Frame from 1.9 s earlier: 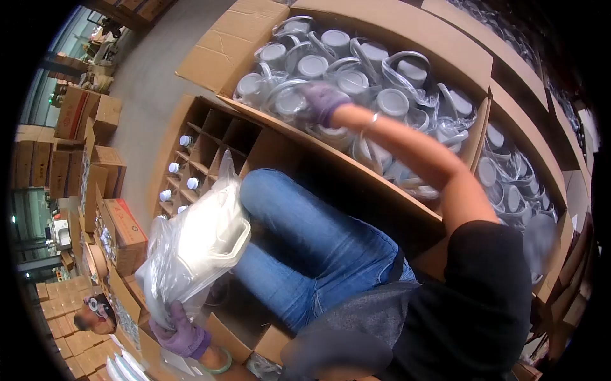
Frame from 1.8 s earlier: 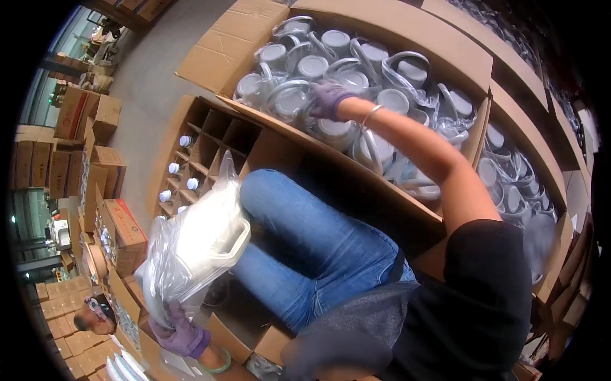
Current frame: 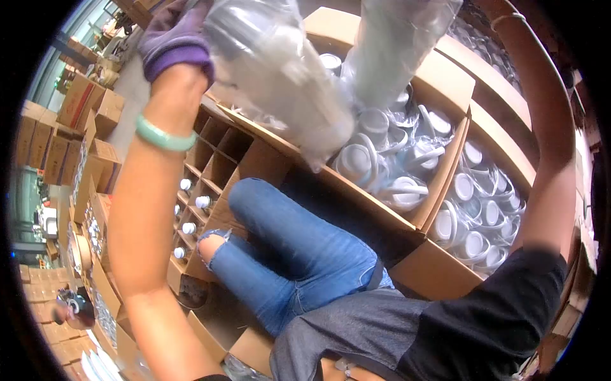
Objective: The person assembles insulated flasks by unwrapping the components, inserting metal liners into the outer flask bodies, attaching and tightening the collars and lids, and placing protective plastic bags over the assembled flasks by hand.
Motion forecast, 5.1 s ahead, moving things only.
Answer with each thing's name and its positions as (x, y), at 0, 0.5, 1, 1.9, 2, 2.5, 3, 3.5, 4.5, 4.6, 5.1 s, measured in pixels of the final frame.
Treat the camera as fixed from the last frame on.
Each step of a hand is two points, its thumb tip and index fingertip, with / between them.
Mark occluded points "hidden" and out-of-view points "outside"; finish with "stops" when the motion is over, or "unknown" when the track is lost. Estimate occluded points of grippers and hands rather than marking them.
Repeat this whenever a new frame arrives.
cream flask in clear plastic bag: (277, 76) (312, 121) hidden hidden hidden hidden hidden hidden (314, 138) stops
mint green flask body: (393, 43) (403, 59) (349, 22) (219, 187) (227, 198) (233, 208) (170, 219) (198, 237) (214, 243) (218, 243) (227, 239)
clear plastic bag: (393, 48) (402, 63) (331, 21) hidden hidden hidden hidden hidden hidden hidden hidden
gray round flask base cap: hidden hidden hidden hidden hidden hidden (86, 274) (108, 249) (134, 233) (139, 234) (120, 232)
left hand: (201, 3)/(189, 1) (304, 100)/(298, 86) (336, 156)/(280, 92) (208, 243)/(227, 226) (235, 244)/(243, 225) (200, 255)/(207, 237) (107, 280)/(102, 264) (117, 267)/(124, 242) (146, 259)/(143, 229) (151, 256)/(153, 227) (136, 225)/(150, 205)
right hand: outside outside outside (100, 151)/(111, 129) (110, 165)/(112, 146) (217, 236)/(134, 176) (245, 205)/(239, 158) (272, 211)/(234, 176) (295, 282)/(299, 282) (287, 277)/(288, 267) (165, 222)/(149, 196)

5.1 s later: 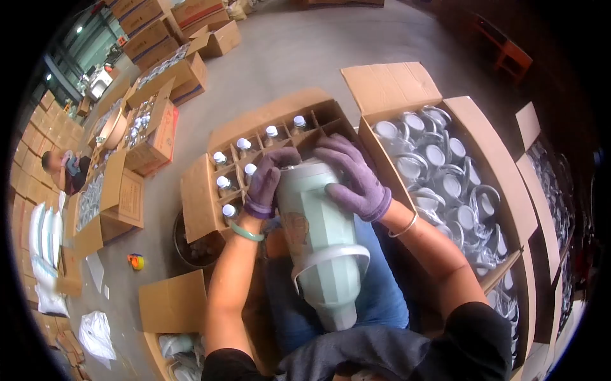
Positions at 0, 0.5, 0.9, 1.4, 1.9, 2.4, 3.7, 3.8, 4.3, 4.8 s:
mint green flask body: (320, 238) (302, 245) (300, 249) (297, 245) (297, 245) (297, 245) (307, 234) stops
gray round flask base cap: (304, 169) (276, 157) (277, 150) (252, 138) (250, 166) (244, 130) (251, 187) (252, 184) (242, 104) (282, 153)
shiny silver flask liner: (300, 124) (300, 124) (300, 124) (300, 124) (298, 122) (267, 96) hidden hidden hidden hidden
left hand: (272, 166)/(293, 158) (239, 172)/(228, 152) (246, 176)/(239, 147) (220, 142)/(223, 133) (242, 171)/(222, 161) (239, 100)/(273, 99) (259, 187)/(252, 180) (257, 181)/(250, 172) (235, 128)/(214, 110) (246, 154)/(262, 141)
right hand: (330, 193)/(324, 155) (306, 164)/(287, 150) (305, 146)/(281, 144) (282, 145)/(268, 144) (296, 128)/(300, 113) (276, 127)/(251, 106) (288, 191)/(280, 188) (283, 185)/(283, 183) (254, 117)/(252, 111) (315, 145)/(294, 131)

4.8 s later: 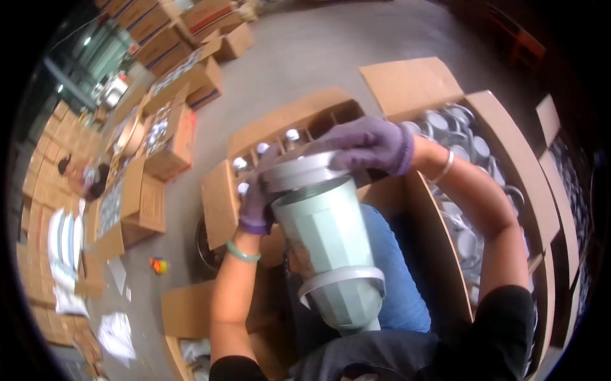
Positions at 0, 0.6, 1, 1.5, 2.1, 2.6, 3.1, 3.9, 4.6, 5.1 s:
mint green flask body: (329, 250) (332, 249) (336, 252) (330, 256) (328, 257) (327, 262) (322, 262) (359, 296) (280, 298) (295, 274)
gray round flask base cap: (304, 171) (307, 184) (319, 184) (305, 191) (299, 192) (302, 202) (306, 198) (358, 241) (219, 249) (260, 219)
left hand: (265, 170)/(281, 153) (260, 195)/(292, 178) (303, 197)/(303, 176) (257, 190)/(286, 177) (269, 181)/(290, 167) (286, 190)/(302, 175) (283, 183)/(271, 188) (327, 273)/(316, 224) (214, 274)/(204, 261) (249, 230)/(244, 231)
right hand: (340, 164)/(315, 147) (346, 179)/(324, 168) (334, 156)/(306, 170) (341, 177)/(319, 162) (316, 204)/(277, 175) (288, 203)/(280, 191) (311, 197)/(315, 193) (325, 190)/(319, 162) (343, 238)/(340, 225) (304, 191)/(300, 185)

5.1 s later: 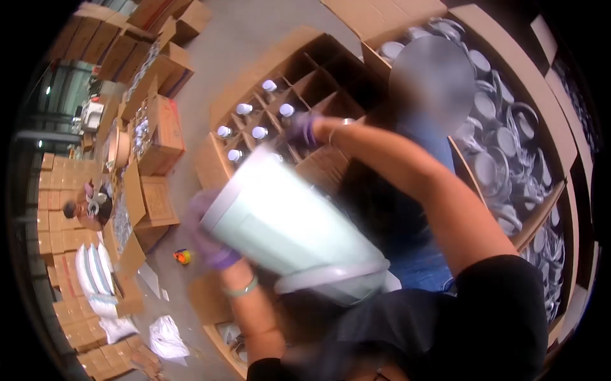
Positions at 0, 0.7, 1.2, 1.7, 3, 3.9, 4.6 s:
mint green flask body: (296, 233) (281, 243) (282, 240) (328, 214) (332, 202) stops
clear plastic bag: hidden hidden hidden (328, 132) (228, 67) (256, 94) (290, 107)
gray round flask base cap: (234, 186) (218, 205) (218, 203) (270, 140) (296, 130) stops
left hand: (223, 202)/(222, 204) (223, 220)/(199, 215) (208, 213)/(214, 209) (233, 147)/(254, 140) (238, 98)/(222, 86) (222, 86)/(228, 84) (219, 145)/(245, 131)
right hand: (291, 139)/(287, 134) (324, 211)/(326, 210) (322, 204)/(323, 202) (279, 85)/(281, 84) (231, 24)/(231, 27) (260, 82)/(259, 72) (355, 72)/(347, 70)

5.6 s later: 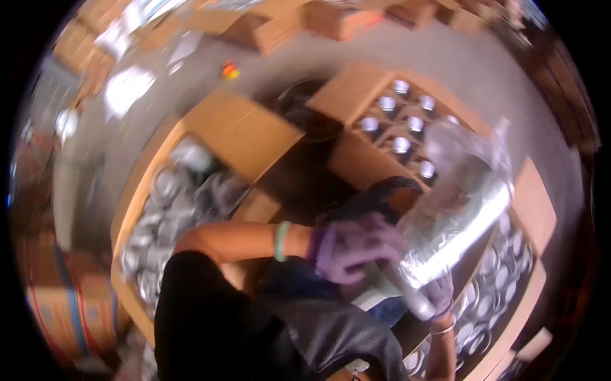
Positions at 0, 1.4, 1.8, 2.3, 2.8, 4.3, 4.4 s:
mint green flask body: (444, 229) (159, 158) (176, 162) (173, 171) (180, 162) hidden hidden
clear plastic bag: (458, 195) (176, 159) (182, 164) (184, 180) (187, 167) hidden hidden
cream flask body with gray lid: hidden hidden hidden hidden hidden (515, 259) (499, 258)
left hand: (368, 275)/(396, 264) (122, 106)/(125, 94) (129, 113)/(135, 99) (131, 155)/(134, 149) (212, 196)/(219, 186) unknown
right hand: (424, 290)/(427, 282) (210, 152)/(213, 156) (215, 163)/(217, 168) (217, 191)/(216, 188) (301, 219)/(297, 205) (446, 292)/(498, 275) (458, 276)/(481, 268)

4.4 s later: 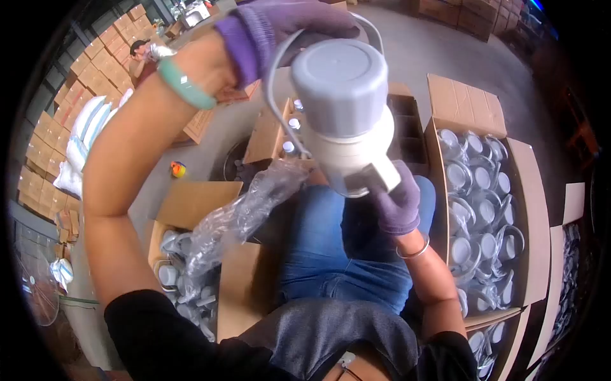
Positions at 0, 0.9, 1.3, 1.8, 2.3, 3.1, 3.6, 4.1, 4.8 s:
cream flask body with gray lid: (348, 138) (348, 197) (343, 186) (349, 198) (345, 194) (333, 184) (342, 180) (341, 174) (341, 174)
gray round flask base cap: hidden (332, 137) (340, 123) (350, 125) (347, 123) (338, 121) (348, 114) (336, 95) (301, 128)
left hand: (341, 14)/(353, 22) (332, 133)/(329, 134) (338, 117)/(337, 119) (339, 118)/(338, 116) (329, 117)/(331, 113) (325, 114)/(324, 106) (366, 125)/(364, 104) (322, 93)/(320, 76) (317, 122)/(316, 129)
right hand: (367, 184)/(382, 165) (356, 253)/(354, 208) (332, 237)/(337, 208) (348, 272)/(370, 237) (362, 257)/(362, 241) (360, 117)/(347, 121) (354, 119)/(352, 108) (361, 85)/(337, 91) (347, 110)/(353, 103)

